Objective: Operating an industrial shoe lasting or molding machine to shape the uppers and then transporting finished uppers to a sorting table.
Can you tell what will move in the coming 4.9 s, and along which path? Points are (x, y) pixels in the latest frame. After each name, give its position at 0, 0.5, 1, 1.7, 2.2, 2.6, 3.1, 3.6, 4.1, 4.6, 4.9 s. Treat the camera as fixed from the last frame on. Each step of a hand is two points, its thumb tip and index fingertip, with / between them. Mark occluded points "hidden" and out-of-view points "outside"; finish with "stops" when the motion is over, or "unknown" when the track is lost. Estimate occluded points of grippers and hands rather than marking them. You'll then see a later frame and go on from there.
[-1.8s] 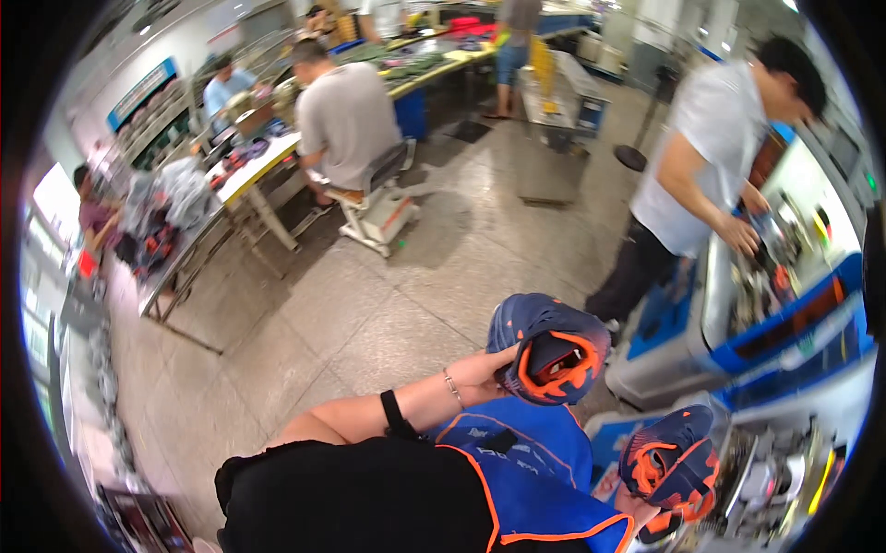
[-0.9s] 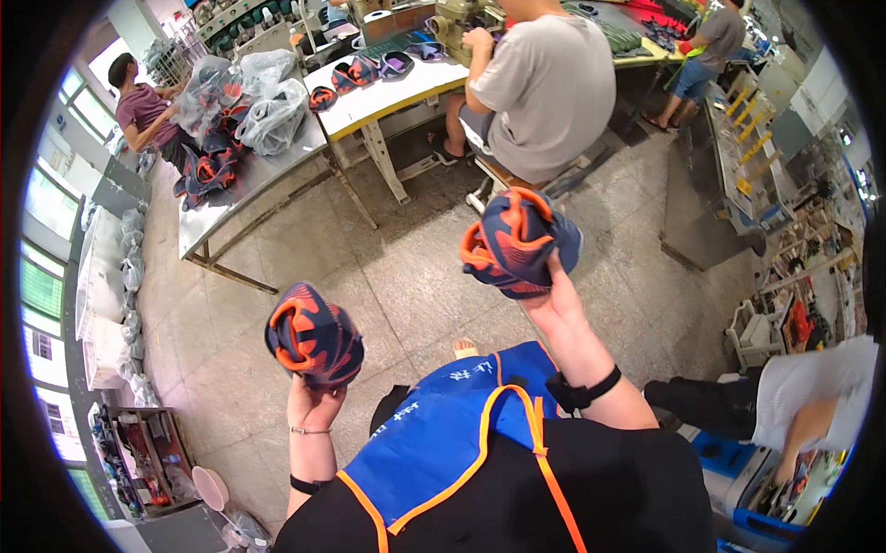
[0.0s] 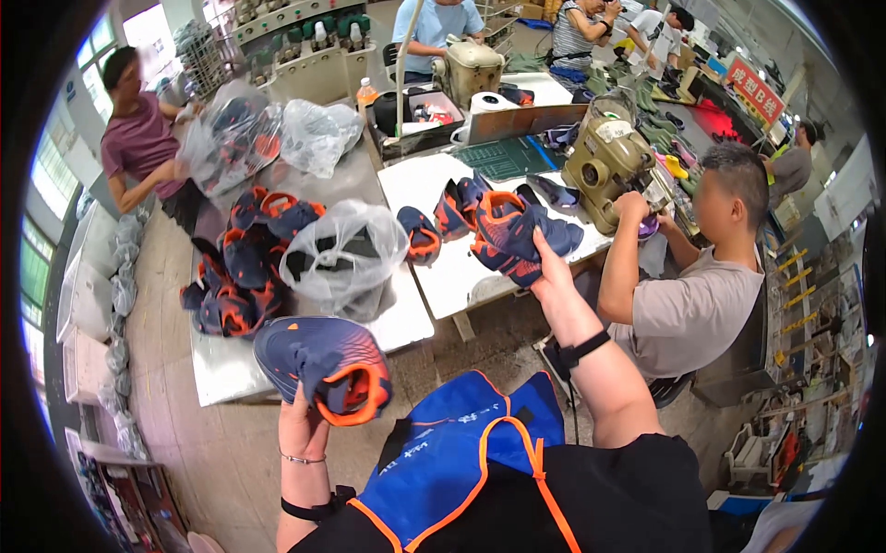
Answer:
nested stack of navy and orange shoe uppers: (325, 365) (377, 213) (487, 165) (582, 106) (547, 83) (507, 65) hidden hidden hidden hidden hidden
small bunch of navy and orange shoe uppers: (521, 238) (478, 160) (497, 166) stops
navy and orange shoe upper: hidden hidden hidden (455, 157) (455, 157) (455, 157) (488, 151) (531, 159) (548, 84) (524, 92) (524, 92)
navy and orange shoe upper: hidden hidden hidden (390, 160) (390, 160) (390, 160) (390, 160) (390, 160) (390, 160) (380, 169) (411, 164)
left hand: (304, 385)/(306, 362) (360, 234)/(350, 222) (459, 214)/(458, 190) (419, 181)/(426, 187) (386, 205)/(392, 213) (393, 214)/(400, 221) (384, 218)/(392, 224) (381, 216)/(389, 223) (385, 220)/(393, 226) (380, 228)/(388, 234) (373, 233)/(382, 239)
right hand: (538, 229)/(530, 227) (497, 165)/(507, 160) (506, 195)/(474, 164) (595, 110)/(602, 119) (555, 65)/(579, 69) (485, 117)/(488, 120) (511, 155)/(503, 156) (555, 163)/(541, 165) (567, 82)/(567, 89) (396, 170)/(395, 168) (440, 149)/(439, 157)

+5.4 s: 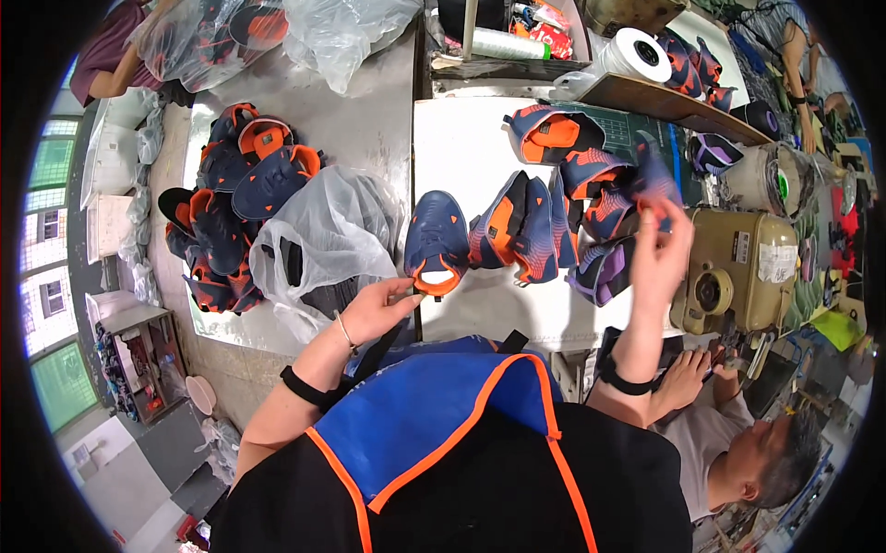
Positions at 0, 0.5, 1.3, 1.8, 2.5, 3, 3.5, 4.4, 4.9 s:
navy and orange shoe upper: (436, 243) (442, 243) (484, 261) (484, 261) (484, 261) (484, 261) (484, 261) (484, 261) hidden
large bundle of navy and orange shoe uppers: (215, 249) (215, 249) (215, 249) (215, 249) (228, 250) (237, 268) (225, 283) (345, 526) outside
left hand: (415, 300)/(411, 286) (371, 343)/(377, 344) (315, 359)/(320, 367) (236, 298)/(264, 297) (208, 259)/(244, 263) (234, 250)/(256, 258) (253, 231)/(279, 241) (366, 496)/(379, 500) outside
right hand: (648, 213)/(652, 204) (444, 297)/(449, 289) (459, 358)/(463, 353) (486, 408)/(488, 405) (216, 226)/(251, 179) (224, 272)/(252, 245) (195, 288)/(227, 251) (326, 541)/outside outside

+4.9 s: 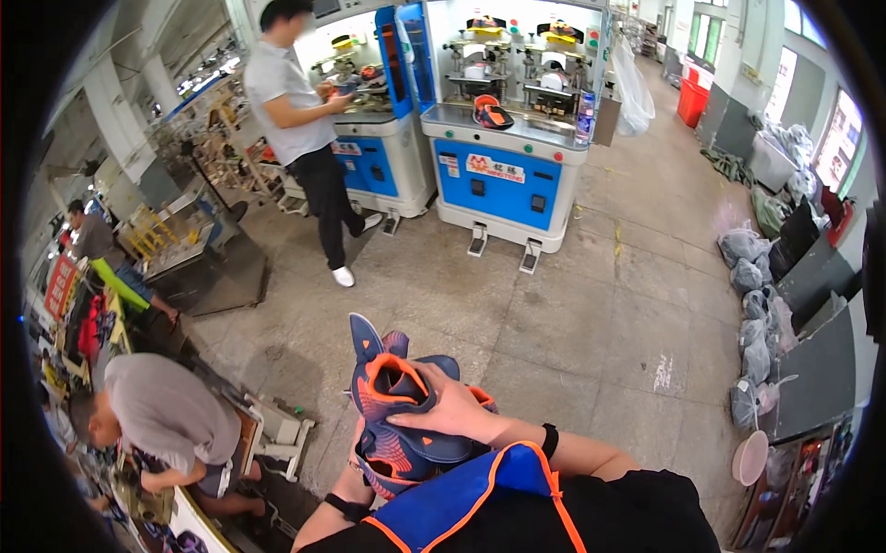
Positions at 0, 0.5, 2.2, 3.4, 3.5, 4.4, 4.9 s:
large bundle of navy and orange shoe uppers: (413, 415) (458, 211) (512, 107) (505, 87) stops
navy and orange shoe upper: (485, 24) (485, 24) hidden (449, 42) (451, 46) (468, 55) (471, 59)
left hand: (363, 387)/(396, 373) (421, 200)/(449, 200) (485, 105)/(489, 114) (453, 77)/(464, 83) (456, 79)/(466, 84) (469, 76)/(477, 82) (470, 77)/(478, 83)
right hand: (396, 422)/(404, 361) (448, 201)/(469, 177) (515, 139)/(519, 115) (463, 79)/(464, 74) (462, 83)/(464, 79) (468, 71)/(474, 66) (469, 72)/(475, 67)

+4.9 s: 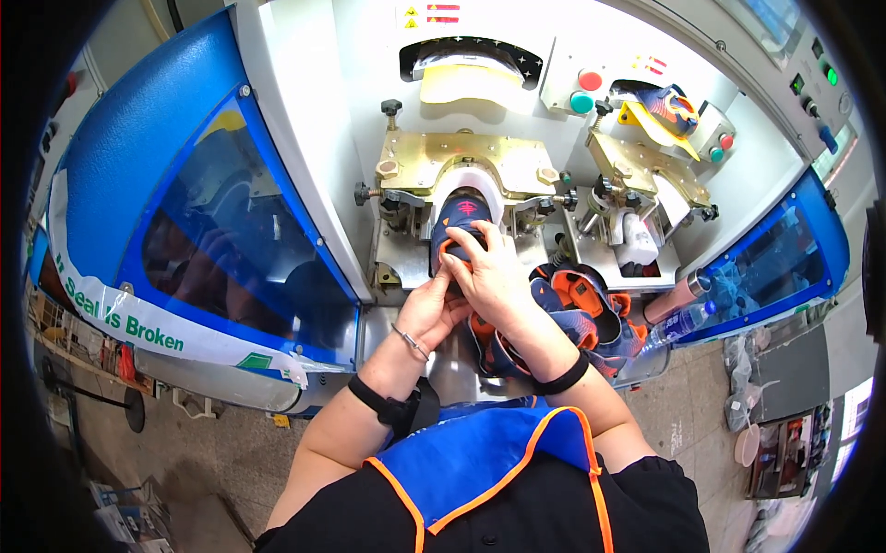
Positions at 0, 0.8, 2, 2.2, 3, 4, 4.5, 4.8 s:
navy and orange shoe upper: hidden hidden (499, 270) (442, 263) (473, 63) stops
navy and orange shoe upper: (667, 108) (667, 108) (667, 108) (667, 108) (667, 108) (673, 111) (656, 264) (656, 269)
left hand: (442, 260)/(463, 265) (444, 280)/(459, 287) (478, 302)/(492, 280) (419, 279)/(440, 264) (354, 320)/(378, 316) (507, 333)/(527, 341) (617, 321)/(624, 322) (632, 282)/(643, 283)
right hand: (448, 260)/(455, 231) (455, 280)/(461, 247) (562, 311)/(567, 265) (512, 343)/(524, 302) (511, 110)/(538, 83) (667, 118)/(673, 114) (649, 316)/(662, 306) (660, 310)/(675, 283)

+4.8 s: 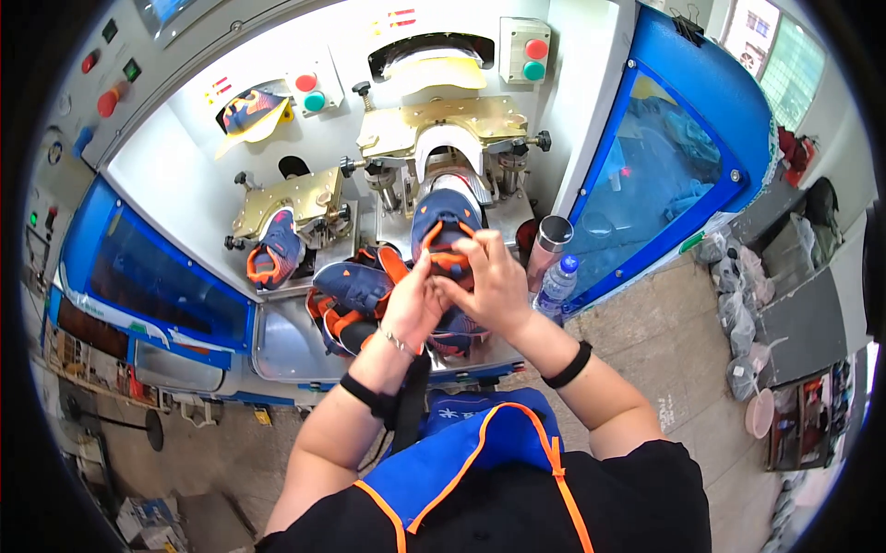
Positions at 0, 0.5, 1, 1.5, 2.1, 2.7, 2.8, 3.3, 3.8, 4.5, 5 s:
navy and orange shoe upper: (447, 232) (448, 203) (445, 199) (449, 197) (451, 202) (454, 216) stops
navy and orange shoe upper: (457, 335) (457, 335) (457, 335) (457, 335) (457, 335) (465, 320) (464, 323) (443, 161) (416, 56) (441, 53) (441, 53)
left hand: (423, 252)/(446, 251) (431, 239)/(457, 237) (440, 234)/(468, 236) (440, 238)/(467, 241) (430, 244)/(453, 243) (413, 289)/(430, 310) (422, 308)/(435, 330) (430, 321)/(446, 329) (379, 367)/(397, 368) (381, 383)/(388, 386) (402, 375)/(388, 370)
right hand: (441, 279)/(458, 244) (424, 226)/(433, 214) (437, 222)/(441, 213) (436, 224)/(441, 214) (428, 231)/(435, 215) (492, 308)/(482, 288) (493, 333)/(487, 312) (478, 220)/(482, 195) (427, 57)/(444, 39) (456, 279)/(461, 283) (507, 364)/(516, 367)

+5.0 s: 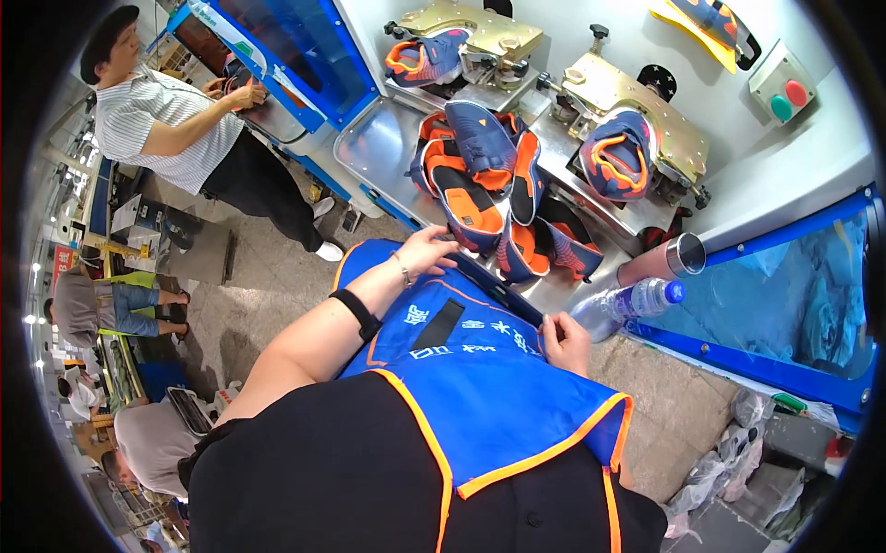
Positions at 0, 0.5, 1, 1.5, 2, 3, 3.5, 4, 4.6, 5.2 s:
navy and orange shoe upper: (482, 141) (482, 141) (476, 169) (497, 189) (512, 188) (485, 168) stops
left hand: (455, 243)/(447, 230) (420, 200)/(423, 204) (445, 170)/(443, 174) (445, 182)/(448, 190) (447, 188)/(455, 201) (407, 174)/(393, 191) (413, 177)/(395, 191) (412, 178)/(396, 193) (408, 173)/(384, 182) (402, 175)/(381, 186)
right hand: (545, 318)/(548, 327) (456, 228)/(467, 225) (482, 186)/(507, 153) (505, 217)/(504, 203) (493, 239)/(501, 201) (421, 33)/(435, 40) (427, 127)/(440, 93) (426, 132)/(441, 93) (485, 284)/(485, 299) (580, 331)/(569, 321)

